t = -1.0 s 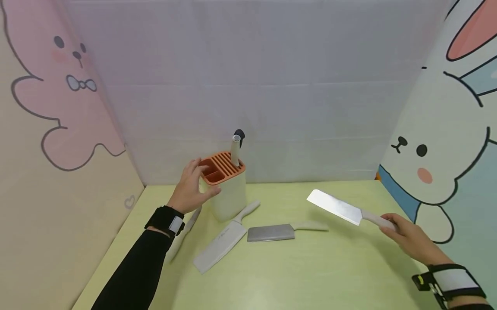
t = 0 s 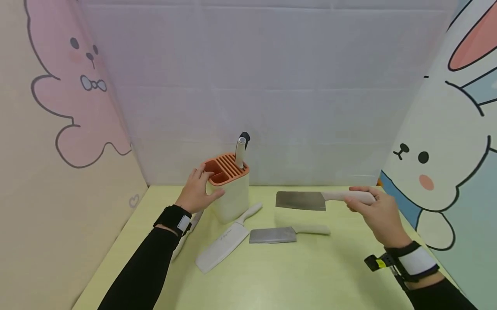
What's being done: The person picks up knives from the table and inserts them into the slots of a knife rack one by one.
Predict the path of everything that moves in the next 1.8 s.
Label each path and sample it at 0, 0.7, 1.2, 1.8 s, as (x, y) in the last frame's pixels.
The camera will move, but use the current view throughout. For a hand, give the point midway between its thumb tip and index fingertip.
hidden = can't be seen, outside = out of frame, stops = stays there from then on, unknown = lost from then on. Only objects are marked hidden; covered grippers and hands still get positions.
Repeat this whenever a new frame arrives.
small cleaver with pinkish-white handle: (320, 200) (324, 188) (317, 172) (314, 140)
right hand: (346, 194) (347, 179) (336, 159) (345, 128)

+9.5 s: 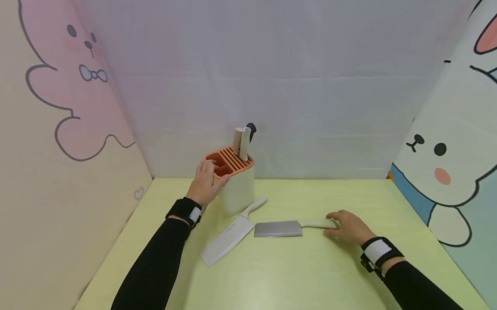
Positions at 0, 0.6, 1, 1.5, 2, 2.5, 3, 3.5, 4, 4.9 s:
small cleaver with cream handle: (294, 227) (294, 227) (296, 228) (297, 228) (298, 228) (300, 227) (300, 224) (300, 223) (302, 222) (308, 187)
left hand: (223, 173) (223, 173) (223, 172) (224, 160) stops
right hand: (324, 225) (324, 226) (327, 225) (328, 226) (329, 227) (331, 224) (331, 215) (326, 213) (324, 213) (334, 170)

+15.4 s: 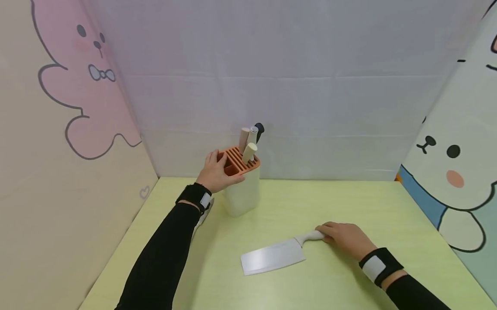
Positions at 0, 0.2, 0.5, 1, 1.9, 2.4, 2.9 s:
large cleaver with white handle: (287, 252) (295, 253) (297, 252) (297, 252) (297, 240) (299, 239) (304, 214)
right hand: (319, 235) (326, 236) (323, 235) (323, 235) (326, 216) (319, 216) (325, 193)

